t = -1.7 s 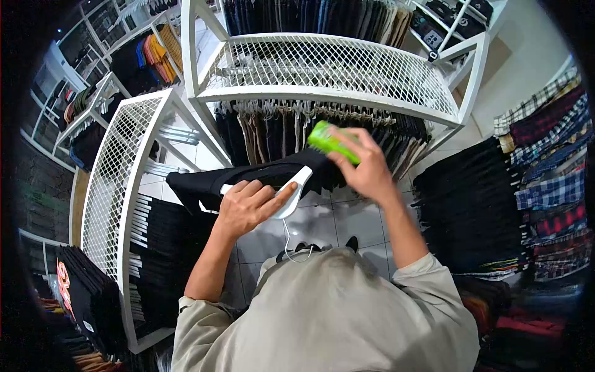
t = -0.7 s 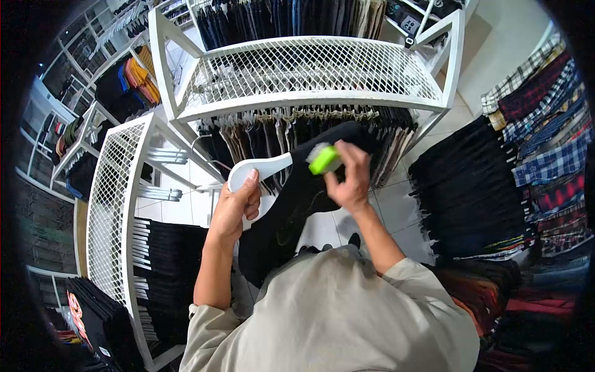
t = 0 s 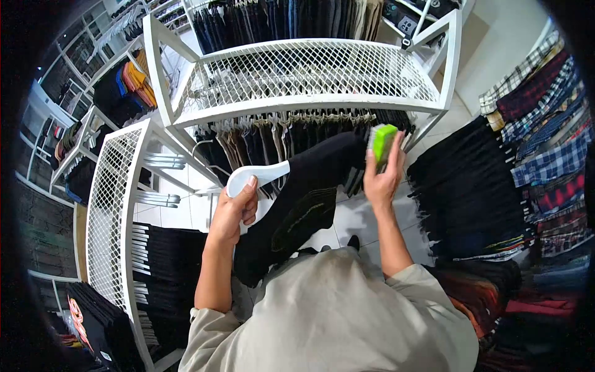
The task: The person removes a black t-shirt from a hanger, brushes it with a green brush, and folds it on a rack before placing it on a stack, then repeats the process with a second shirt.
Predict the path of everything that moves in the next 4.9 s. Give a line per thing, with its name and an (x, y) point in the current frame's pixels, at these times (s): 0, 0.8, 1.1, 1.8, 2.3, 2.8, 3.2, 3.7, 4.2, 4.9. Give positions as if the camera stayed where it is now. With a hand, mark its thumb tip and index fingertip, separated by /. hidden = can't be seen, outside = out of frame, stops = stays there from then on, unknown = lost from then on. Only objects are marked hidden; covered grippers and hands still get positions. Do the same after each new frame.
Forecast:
black t-shirt with green print: (299, 200) (335, 177) (361, 167) (390, 177) (399, 246) (381, 198) (332, 164) (300, 44) (298, 66) (295, 69)
white clothes hanger: (245, 177) (292, 155) (335, 142) (415, 139) (449, 158) (416, 134) (361, 77) outside (292, 10) (296, 26)
green brush: (382, 143) (407, 134) (415, 86) stops
left hand: (253, 175)/(252, 194) (307, 155)/(304, 166) (355, 152)/(348, 147) (426, 164)/(417, 150) (443, 183)/(443, 155) (395, 152)/(390, 140) (272, 125)/(254, 115) outside (265, 22)/(253, 27) (262, 24)/(257, 31)
right hand: (370, 152)/(403, 132) (403, 140)/(417, 126) (412, 91)/(421, 81) (432, 195)/(432, 190) (413, 209)/(421, 202) (448, 178)/(458, 167) (417, 137)/(426, 127) outside (309, 16)/(315, 20) (290, 16)/(292, 10)

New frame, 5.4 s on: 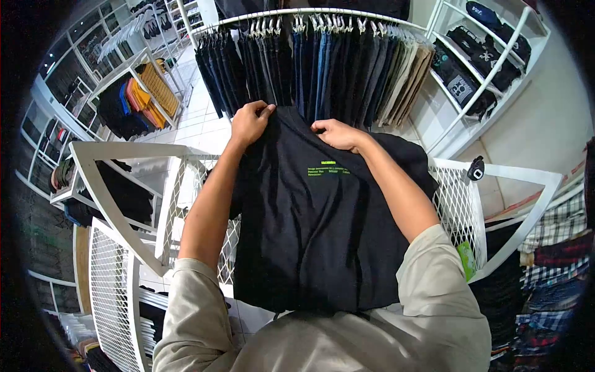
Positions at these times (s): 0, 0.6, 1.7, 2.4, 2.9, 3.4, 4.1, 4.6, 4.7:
black t-shirt with green print: (321, 212) (324, 220) (327, 222) (325, 241) (325, 258) (331, 255) (328, 261) (330, 239) (325, 235)
left hand: (274, 105)/(267, 109) (276, 148)/(266, 139) (312, 293)/(296, 285) (313, 360)/(307, 352) (321, 340)/(322, 331) (284, 336)/(288, 329) (281, 328)/(278, 314) (279, 306)/(287, 305) (272, 303)/(281, 300)
right hand: (312, 139)/(306, 134) (377, 147)/(387, 133) (386, 207)/(391, 198) (346, 308)/(357, 306) (370, 348)/(374, 342) (358, 354)/(368, 341) (370, 335)/(393, 314) (328, 315)/(345, 306) (305, 311)/(325, 308)

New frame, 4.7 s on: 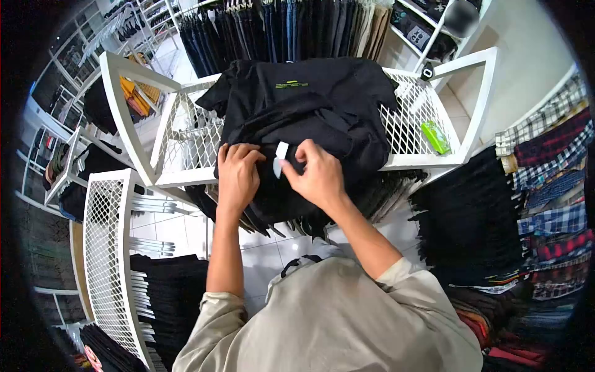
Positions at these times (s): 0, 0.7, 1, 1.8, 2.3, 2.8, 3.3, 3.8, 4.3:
white clothes hanger: (281, 156) (330, 168) (329, 169) (274, 203) (239, 286) (185, 270) (148, 263) (146, 257) (149, 230)
left hand: (253, 164)/(261, 159) (253, 160)/(258, 142) (253, 167)/(252, 150) (280, 237)/(279, 232) (243, 297)/(237, 289) (207, 271)/(196, 268) (156, 271)/(155, 264) (145, 261)/(146, 255) (149, 234)/(146, 229)
right hand: (283, 162)/(302, 157) (358, 225)/(368, 205) (362, 233)/(367, 206) (353, 210)/(348, 194) (312, 248)/(299, 249) (211, 269)/(204, 261) (155, 266)/(153, 259) (152, 260)/(149, 255) (155, 233)/(153, 226)

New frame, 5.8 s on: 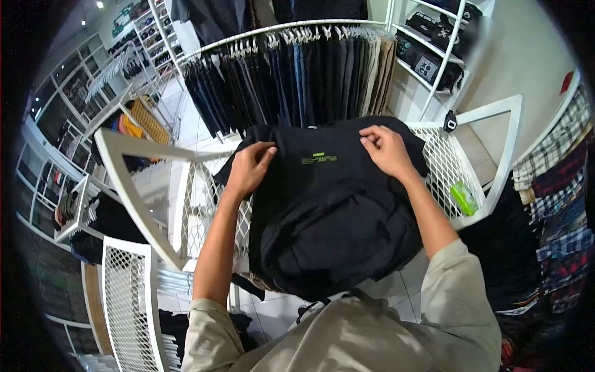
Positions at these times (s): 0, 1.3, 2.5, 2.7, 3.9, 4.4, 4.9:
black t-shirt with green print: (330, 205) (329, 266) (325, 327) (290, 354) (309, 329) (276, 317) (235, 314)
left hand: (273, 149)/(270, 146) (112, 300)/(101, 270) (148, 312)/(140, 290) outside outside outside unknown
right hand: (364, 141)/(364, 134) (537, 190)/(535, 169) outside outside (362, 350)/(357, 347) (302, 343)/(298, 327) (344, 316)/(347, 306)

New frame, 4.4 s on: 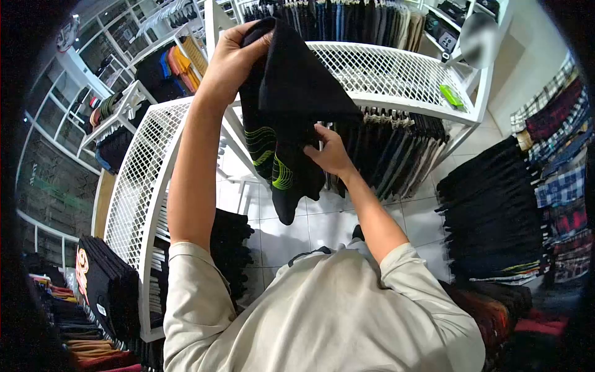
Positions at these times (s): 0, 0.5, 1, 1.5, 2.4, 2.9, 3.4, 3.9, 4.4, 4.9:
black t-shirt with green print: (290, 121) (253, 132) (281, 143) (295, 150) (317, 149) (324, 136) (338, 58) (349, 77) (342, 70) (339, 92)
left hand: (275, 35)/(282, 35) (162, 33)/(173, 27) (162, 64)/(167, 58) (182, 78)/(187, 80) (198, 83)/(204, 86) (197, 72)/(203, 73) outside (277, 12)/(271, 16) (258, 26)/(255, 27) (259, 64)/(262, 54)
right hand: (304, 150)/(305, 131) (345, 177)/(349, 166) (397, 145)/(397, 144) (413, 132)/(408, 138) (451, 111)/(442, 106) (470, 104)/(463, 99) (477, 53)/(474, 56) (414, 39)/(415, 43) (427, 52)/(427, 46) (421, 64)/(419, 62)

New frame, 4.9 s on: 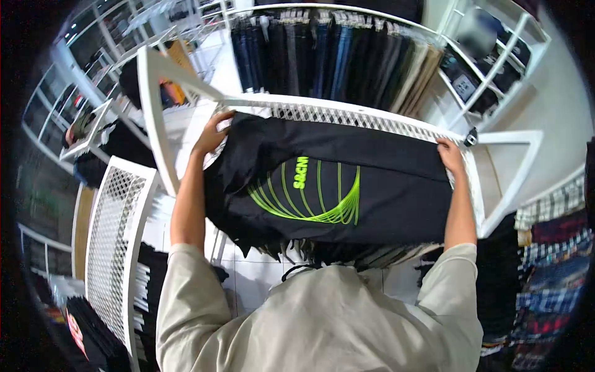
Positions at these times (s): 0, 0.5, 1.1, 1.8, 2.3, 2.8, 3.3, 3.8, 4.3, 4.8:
black t-shirt with green print: (327, 181) (329, 178) (328, 172) (304, 181) (298, 190) (328, 173) (353, 150) (327, 149) (303, 148) (291, 148)
left hand: (227, 128)/(232, 112) (224, 111)/(226, 108) (236, 137)/(236, 130) (242, 227)/(237, 219) (226, 267)/(232, 262) (195, 195)/(208, 184) (254, 72)/(265, 80) (226, 155)/(212, 150) (216, 170)/(217, 170) (234, 170)/(223, 176)
right hand: (438, 146)/(436, 140) (441, 141)/(441, 142) (413, 143)/(417, 136) (299, 233)/(297, 212) (321, 232)/(313, 217) (427, 232)/(429, 218) (452, 162)/(457, 156) (341, 160)/(343, 148) (224, 147)/(225, 145) (210, 146)/(217, 146)

